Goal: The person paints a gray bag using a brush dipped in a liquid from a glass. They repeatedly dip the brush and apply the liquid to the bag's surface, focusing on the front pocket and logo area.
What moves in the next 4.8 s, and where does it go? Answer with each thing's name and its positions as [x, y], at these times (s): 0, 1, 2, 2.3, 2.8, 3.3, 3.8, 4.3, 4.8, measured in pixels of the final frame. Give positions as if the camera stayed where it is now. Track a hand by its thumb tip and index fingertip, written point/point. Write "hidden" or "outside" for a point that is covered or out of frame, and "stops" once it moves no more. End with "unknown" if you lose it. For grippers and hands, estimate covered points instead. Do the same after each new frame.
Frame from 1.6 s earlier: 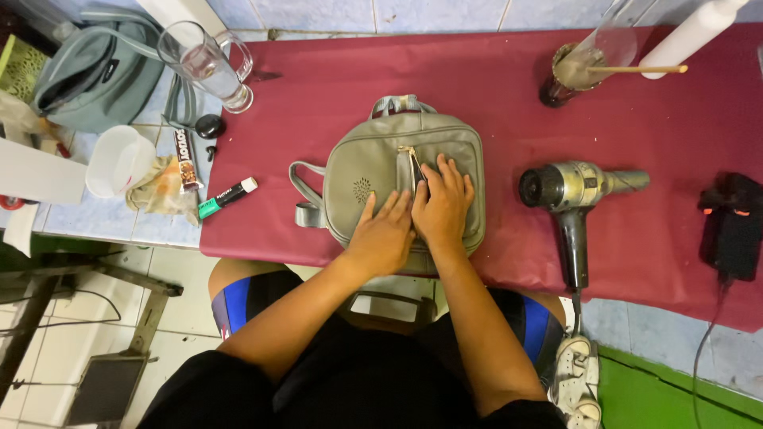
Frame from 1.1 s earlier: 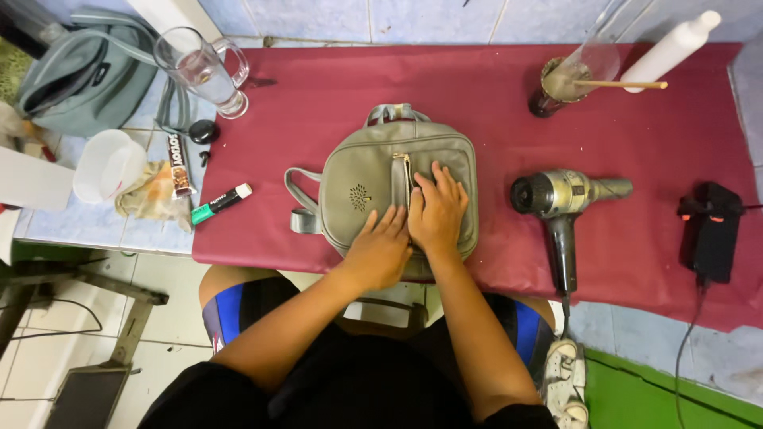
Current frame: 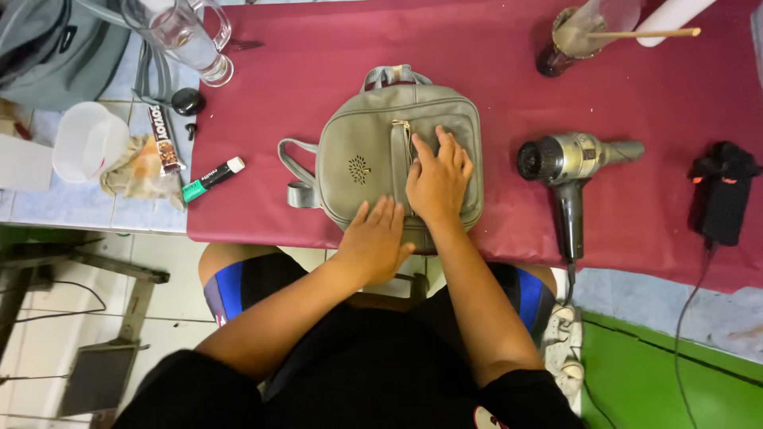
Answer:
left hand: [413, 245]/[399, 208] [387, 232]/[367, 238] [395, 237]/[384, 233] [394, 211]/[385, 162] [367, 179]/[366, 140] [388, 168]/[387, 128] [390, 262]/[396, 234] [357, 162]/[361, 125] [380, 236]/[384, 203]

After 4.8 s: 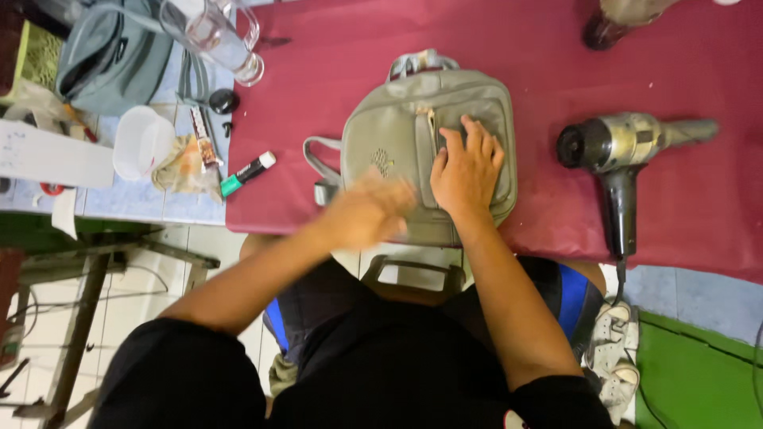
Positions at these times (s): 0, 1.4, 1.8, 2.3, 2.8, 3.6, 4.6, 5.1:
gray leather backpack: [429, 156] [431, 159] [397, 140] [381, 144] [403, 156] [427, 195] [389, 134] [389, 161]
left hand: [404, 225]/[410, 191] [359, 133]/[361, 131] [298, 143]/[302, 135] [280, 154]/[281, 144] [268, 191]/[285, 182] [347, 192]/[351, 169] [292, 170]/[312, 148] [271, 134]/[283, 130]
right hand: [445, 152]/[444, 134] [501, 166]/[515, 161] [490, 166]/[514, 145] [492, 179]/[515, 150] [544, 173]/[567, 141] [496, 112]/[494, 84] [480, 119]/[535, 58] [485, 114]/[528, 48]

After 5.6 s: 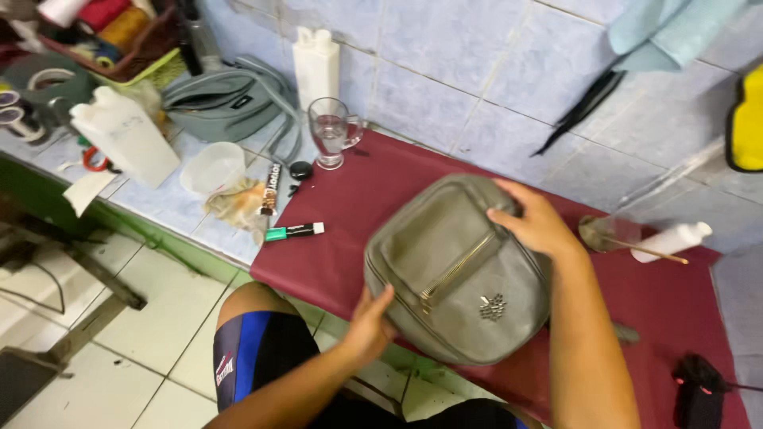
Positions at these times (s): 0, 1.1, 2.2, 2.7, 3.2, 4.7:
gray leather backpack: [459, 269] [474, 281] [466, 281] [471, 281] [470, 284] [463, 283]
left hand: [391, 287]/[387, 268] [407, 295]/[413, 274] [388, 301]/[389, 285] [391, 303]/[393, 289] [387, 304]/[389, 290] [391, 302]/[391, 283]
right hand: [491, 214]/[495, 180] [416, 325]/[425, 298] [433, 318]/[440, 310] [433, 319]/[437, 314] [437, 318]/[435, 319] [429, 299]/[431, 294]

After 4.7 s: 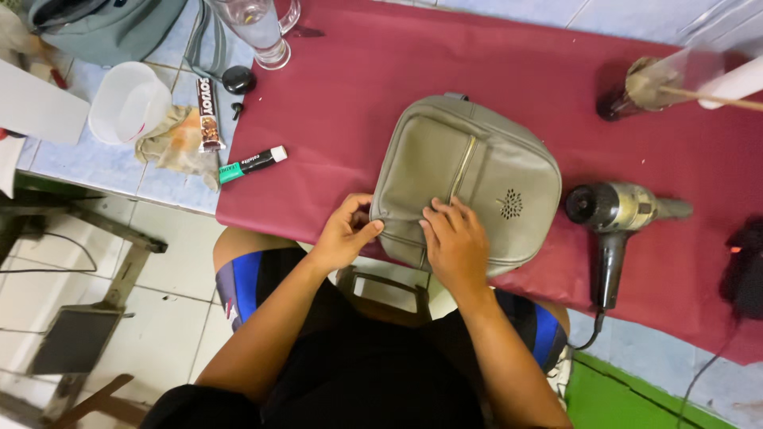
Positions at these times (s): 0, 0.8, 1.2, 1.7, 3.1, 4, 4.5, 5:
wooden paintbrush: [713, 99] [713, 99] [713, 99] [713, 99] outside [710, 115] [708, 112] [645, 215]
left hand: [381, 223]/[379, 201] [390, 182]/[393, 188] [378, 185]/[387, 190] [376, 182]/[385, 186] [381, 198]/[382, 168] [375, 201]/[376, 172] [377, 200]/[379, 170] [382, 199]/[387, 172]
right hand: [422, 218]/[425, 211] [394, 176]/[420, 198] [395, 176]/[412, 194] [398, 179]/[410, 193] [736, 58]/[757, 79] [708, 105]/[703, 98] [707, 105]/[700, 97] [639, 203]/[638, 209]

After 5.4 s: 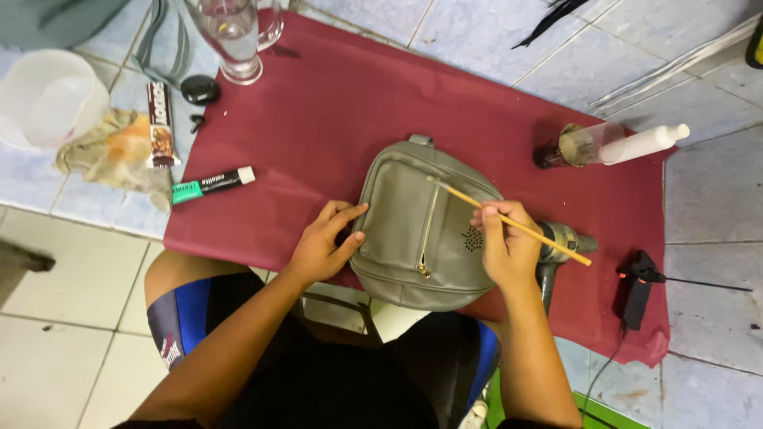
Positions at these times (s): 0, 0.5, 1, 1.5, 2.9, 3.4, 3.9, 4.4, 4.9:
wooden paintbrush: [510, 222] [500, 235] [512, 239] [509, 264] [495, 226] stops
right hand: [490, 207]/[483, 207] [472, 226]/[465, 239] [481, 225]/[475, 239] [474, 248]/[465, 256] [483, 212]/[475, 218] [483, 209]/[474, 212] [480, 209]/[470, 211] [480, 212]/[471, 221] [475, 208]/[465, 217]

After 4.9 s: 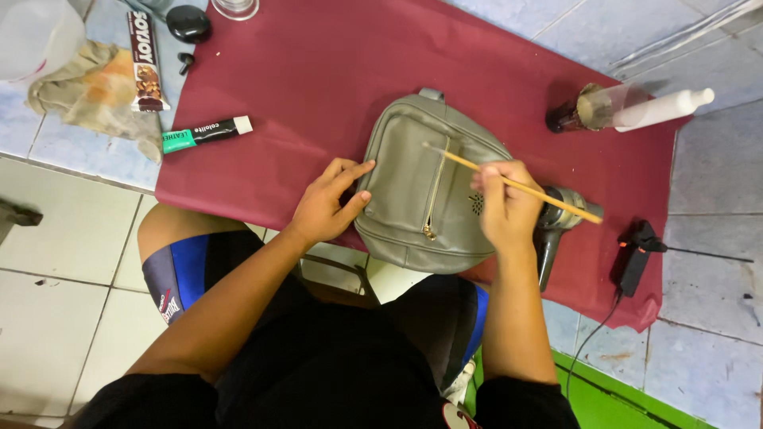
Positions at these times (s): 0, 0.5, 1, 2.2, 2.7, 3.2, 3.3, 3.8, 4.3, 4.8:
wooden paintbrush: [511, 182] [517, 201] [500, 209] [518, 230] [496, 204] [493, 210] [487, 221] [510, 236] [491, 225] [517, 253]
left hand: [366, 194]/[374, 165] [365, 194]/[372, 166] [364, 195]/[372, 165] [363, 166]/[378, 155] [371, 135]/[380, 107] [382, 161]/[385, 116] stops
right hand: [490, 166]/[479, 176] [481, 198]/[471, 208] [473, 199]/[463, 211] [499, 215]/[489, 223] [478, 186]/[487, 195] [474, 194]/[481, 201] [462, 210]/[469, 215] [470, 229]/[480, 229] [466, 215]/[474, 221] [479, 247]/[490, 241]

